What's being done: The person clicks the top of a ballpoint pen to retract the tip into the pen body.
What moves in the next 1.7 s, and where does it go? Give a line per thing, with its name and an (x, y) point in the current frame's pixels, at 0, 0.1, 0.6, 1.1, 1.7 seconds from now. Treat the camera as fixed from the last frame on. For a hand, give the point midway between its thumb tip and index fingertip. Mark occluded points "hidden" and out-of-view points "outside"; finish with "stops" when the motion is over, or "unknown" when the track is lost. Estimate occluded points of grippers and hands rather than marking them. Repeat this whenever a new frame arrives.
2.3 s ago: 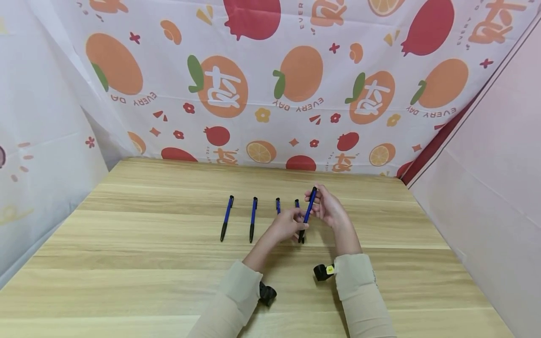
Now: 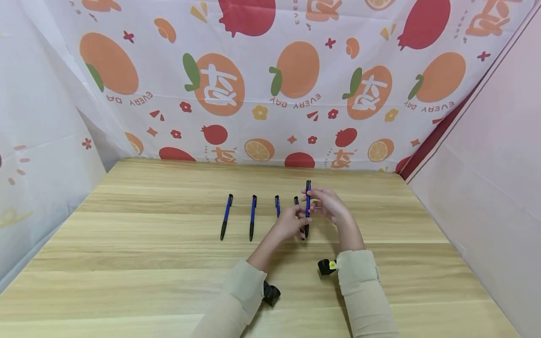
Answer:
blue and black ballpoint pen: (308, 209) (308, 209) (314, 208) (318, 213) (318, 217)
left hand: (297, 217) (297, 217) (304, 217) (310, 224) (305, 222)
right hand: (292, 192) (292, 192) (299, 192) (301, 200) (300, 206)

